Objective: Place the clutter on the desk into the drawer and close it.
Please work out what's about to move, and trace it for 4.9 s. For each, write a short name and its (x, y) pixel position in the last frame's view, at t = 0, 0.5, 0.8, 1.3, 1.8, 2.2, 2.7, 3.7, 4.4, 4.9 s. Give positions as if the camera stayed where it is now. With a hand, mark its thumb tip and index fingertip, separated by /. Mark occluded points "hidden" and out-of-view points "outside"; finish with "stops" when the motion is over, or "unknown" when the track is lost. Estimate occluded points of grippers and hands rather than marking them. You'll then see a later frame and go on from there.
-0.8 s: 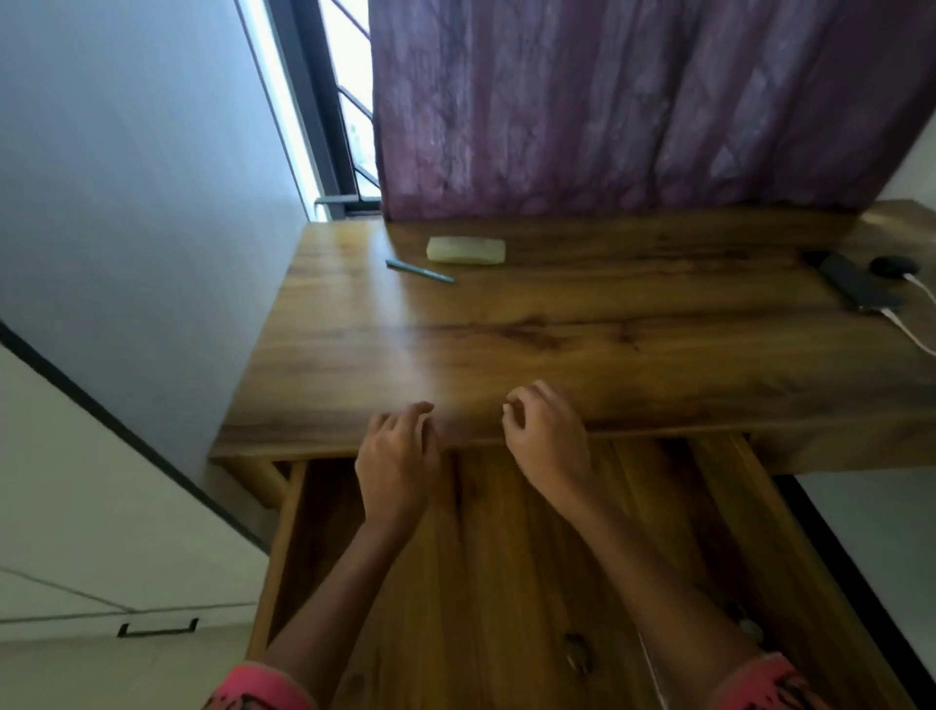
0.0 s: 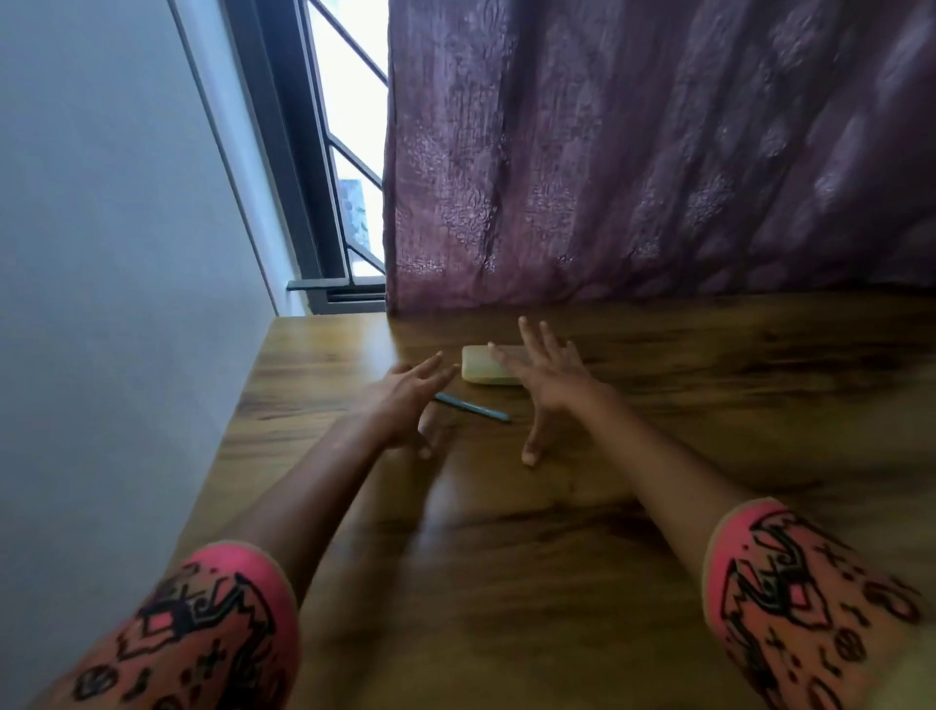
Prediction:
light blue pen: (465, 405) (442, 496) (442, 641) outside outside outside outside stops
pale yellow plastic case: (502, 365) (514, 414) (535, 498) outside outside outside outside stops
wooden desk drawer: outside outside outside outside outside outside outside outside outside (578, 696)
left hand: (425, 447)/(452, 364) (450, 482)/(451, 469) (477, 604)/(479, 575) outside outside outside outside unknown
right hand: (531, 462)/(493, 339) (522, 444)/(506, 380) (547, 556)/(559, 475) outside outside outside outside unknown

